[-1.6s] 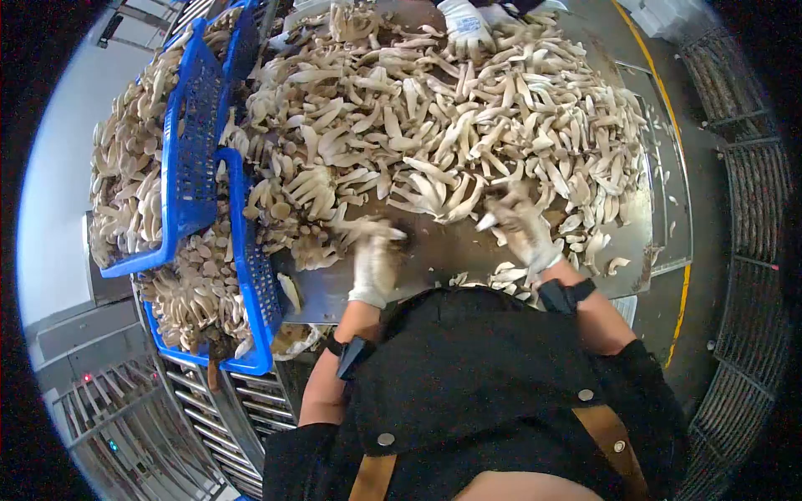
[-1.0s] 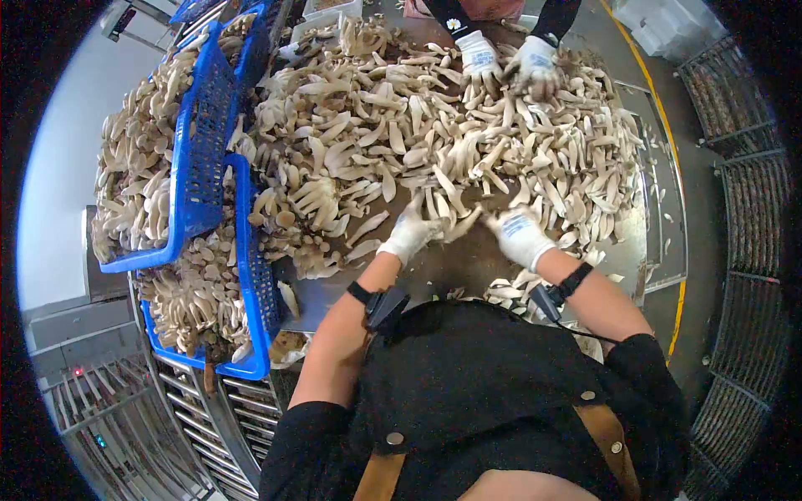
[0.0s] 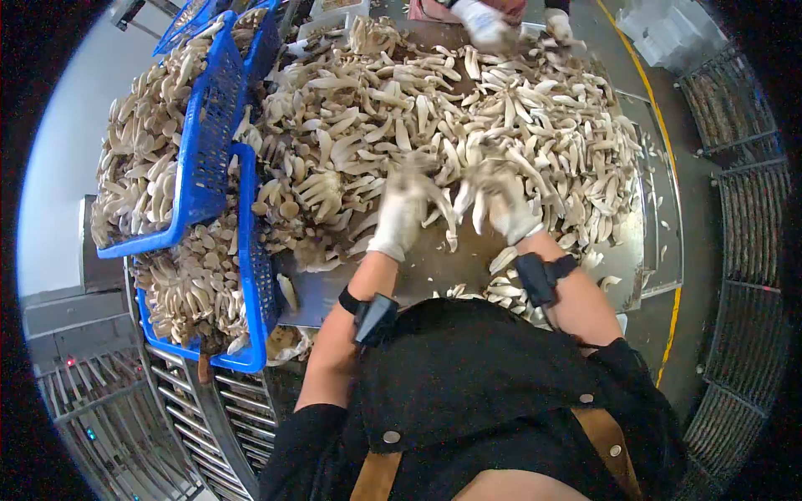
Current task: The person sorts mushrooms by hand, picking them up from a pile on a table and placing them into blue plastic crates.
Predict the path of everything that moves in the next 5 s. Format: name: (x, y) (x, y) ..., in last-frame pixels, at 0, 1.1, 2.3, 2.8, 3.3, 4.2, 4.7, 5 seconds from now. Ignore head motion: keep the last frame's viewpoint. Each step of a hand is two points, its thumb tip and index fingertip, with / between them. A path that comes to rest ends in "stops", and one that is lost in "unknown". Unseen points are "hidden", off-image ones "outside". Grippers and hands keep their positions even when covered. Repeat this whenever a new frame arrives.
mushroom cluster with dark root: hidden (449, 205) (420, 217) (431, 216) (414, 221) (421, 223) (418, 238) (423, 247)
left hand: (432, 190)/(418, 164) (462, 217)/(444, 191) (419, 224)/(424, 220) (440, 221)/(443, 214) (413, 240)/(425, 228) (422, 234)/(429, 221) (428, 254)/(437, 234) (435, 256)/(432, 224)
right hand: (477, 174)/(482, 144) (454, 234)/(471, 183) (441, 235)/(444, 204) (464, 204)/(462, 192) (439, 234)/(443, 207) (433, 222)/(432, 201) (441, 224)/(430, 213) (498, 268)/(483, 248)

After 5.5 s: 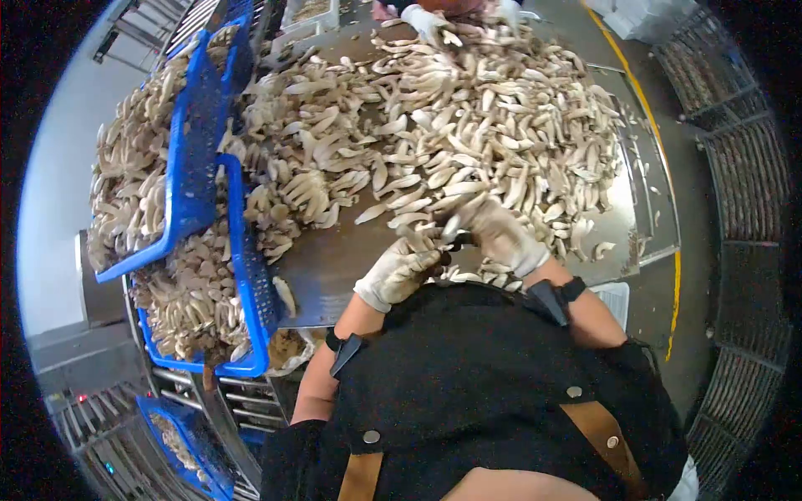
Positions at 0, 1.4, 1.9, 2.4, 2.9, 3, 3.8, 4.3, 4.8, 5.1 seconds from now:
mushroom cluster with dark root: (424, 243) (390, 267) (324, 356) hidden hidden hidden hidden hidden hidden hidden
brown-capped mushroom cluster: hidden (273, 224) (273, 224) (273, 224) (303, 201) (312, 200) (360, 245) (345, 246) (308, 254) (329, 256)
left hand: (437, 257)/(442, 238) (395, 258)/(403, 262) (326, 347)/(329, 344) (284, 369)/(291, 366) (337, 241)/(330, 223) (330, 230)/(320, 213) (368, 266)/(366, 254) (355, 256)/(343, 248) (298, 252)/(320, 239) (317, 258)/(335, 242)
right hand: (460, 228)/(449, 223) (564, 275)/(559, 263) (481, 266)/(470, 240) (431, 195)/(431, 186) (328, 206)/(312, 177) (332, 203)/(332, 179) (384, 250)/(386, 220) (393, 242)/(372, 225) (330, 262)/(314, 217) (350, 257)/(350, 220)

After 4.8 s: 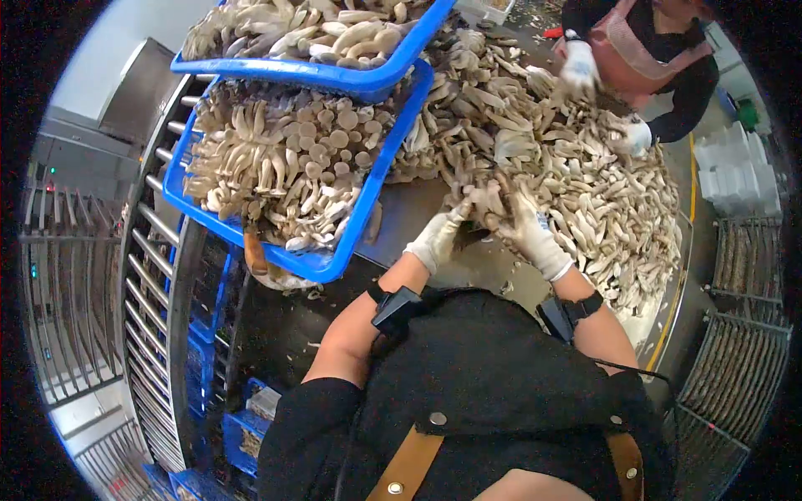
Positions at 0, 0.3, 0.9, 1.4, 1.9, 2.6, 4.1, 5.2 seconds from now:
brown-capped mushroom cluster: (486, 207) (484, 219) (488, 224) (496, 211) (502, 190) (506, 195) (375, 281) hidden
left hand: (465, 197)/(479, 199) (467, 212)/(479, 210) (469, 222)/(476, 223) (475, 190)/(489, 198) (494, 177)/(500, 183) (488, 181)/(500, 185) (375, 253)/(378, 273) (543, 227)/(538, 222)
right hand: (490, 225)/(501, 181) (489, 230)/(509, 202) (479, 250)/(500, 212) (499, 242)/(496, 224) (505, 230)/(500, 209) (499, 252)/(498, 239) (560, 212)/(540, 218) (538, 236)/(544, 220)

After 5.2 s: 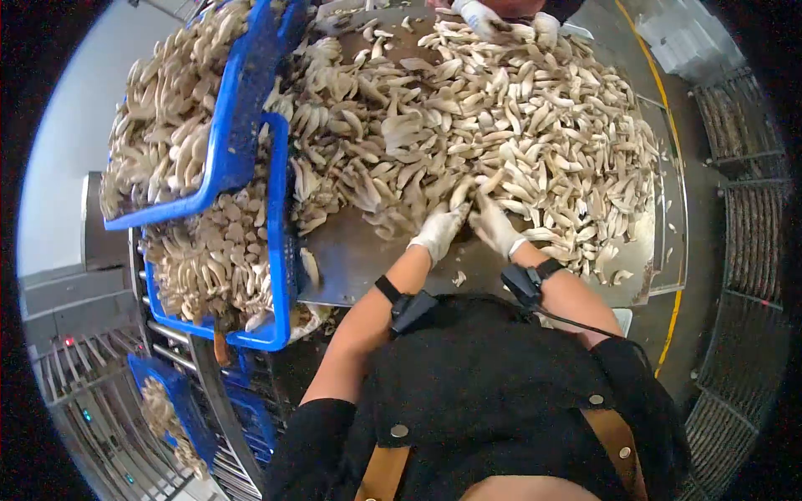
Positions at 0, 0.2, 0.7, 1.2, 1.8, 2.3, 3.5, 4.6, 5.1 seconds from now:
small pale mushroom cluster: (466, 197) (467, 197) (432, 204) (479, 233) hidden hidden hidden hidden hidden
long-stemmed mushroom cluster: hidden hidden hidden (405, 219) (405, 219) (415, 210) (378, 182) (390, 177) (410, 162)
left hand: (465, 205)/(464, 199) (468, 205)/(453, 174) (438, 200)/(449, 202) (486, 230)/(486, 220) (415, 265)/(411, 256) (400, 200)/(411, 192) (397, 184)/(398, 166) (386, 173)/(406, 162) (410, 177)/(413, 160)
right hand: (471, 212)/(471, 192) (496, 192)/(489, 184) (488, 202)/(486, 191) (468, 205)/(464, 189) (470, 176)/(483, 147) (431, 219)/(427, 197) (427, 191)/(431, 165) (429, 210)/(427, 186) (430, 185)/(437, 157)

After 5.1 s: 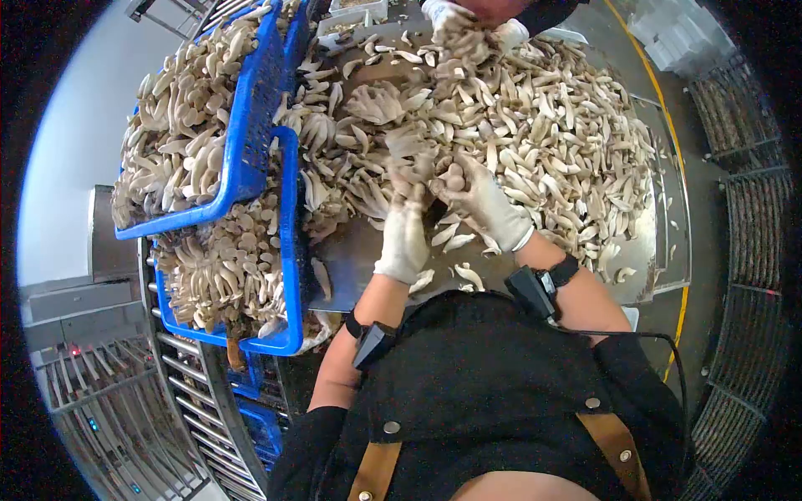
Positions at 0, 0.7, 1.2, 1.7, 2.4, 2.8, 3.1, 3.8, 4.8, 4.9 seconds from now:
long-stemmed mushroom cluster: (415, 169) (388, 185) hidden hidden hidden hidden hidden hidden hidden hidden
handful of loose mushrooms: hidden hidden hidden (430, 153) (451, 177) (445, 186) (450, 198) hidden hidden hidden
small bunch of beige mushrooms: hidden hidden hidden hidden hidden hidden hidden hidden (446, 214) (471, 197)
left hand: (416, 183)/(417, 168) (406, 194)/(399, 180) (463, 257)/(457, 230) (431, 152)/(426, 137) (451, 182)/(441, 159) (446, 187)/(443, 175) (428, 190)/(438, 182) (442, 224)/(426, 202) (450, 204)/(470, 204) (465, 206)/(484, 201)
right hand: (435, 189)/(440, 164) (451, 182)/(454, 164) (468, 219)/(455, 206) (449, 161)/(445, 151) (472, 169)/(469, 161) (456, 202)/(455, 174) (467, 186)/(462, 171) (478, 208)/(474, 171) (526, 249)/(524, 220) (489, 225)/(491, 196)

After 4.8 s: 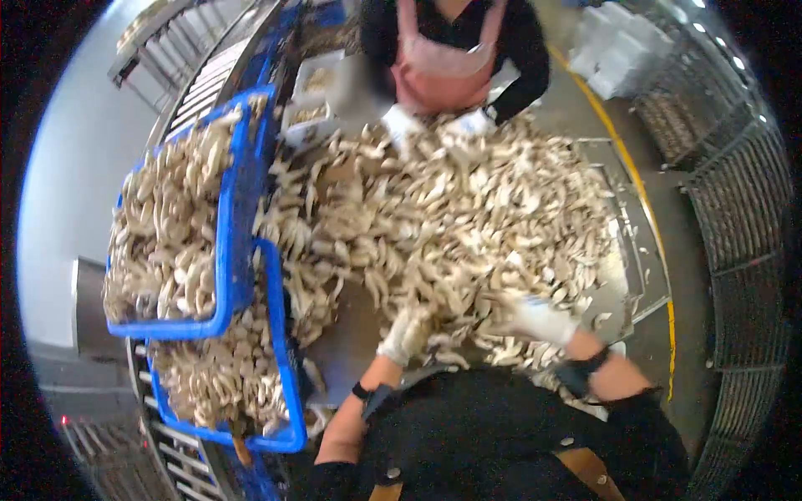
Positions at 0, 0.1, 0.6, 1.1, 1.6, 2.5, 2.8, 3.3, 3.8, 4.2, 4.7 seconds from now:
small bunch of beige mushrooms: (424, 313) (443, 297) (438, 309) (439, 304) hidden hidden hidden hidden hidden hidden hidden
bunch of beige mushrooms: hidden hidden hidden hidden hidden hidden hidden (393, 296) (406, 301) (438, 315) (433, 321)
left hand: (426, 304)/(444, 301) (439, 308)/(456, 299) (434, 318)/(437, 300) (447, 324)/(450, 311) (385, 322)/(357, 310) (322, 358)/(315, 345) (329, 327)/(327, 307) (399, 321)/(401, 309) (430, 331)/(405, 296) (448, 351)/(443, 324) (440, 340)/(439, 318)
right hand: (500, 333)/(494, 307) (463, 317)/(461, 291) (448, 312)/(439, 298) (440, 295)/(433, 270) (429, 362)/(423, 355) (439, 335)/(424, 330) (400, 315)/(392, 299) (413, 301)/(406, 272) (435, 277)/(419, 276) (447, 305)/(437, 305) (435, 339)/(429, 308)

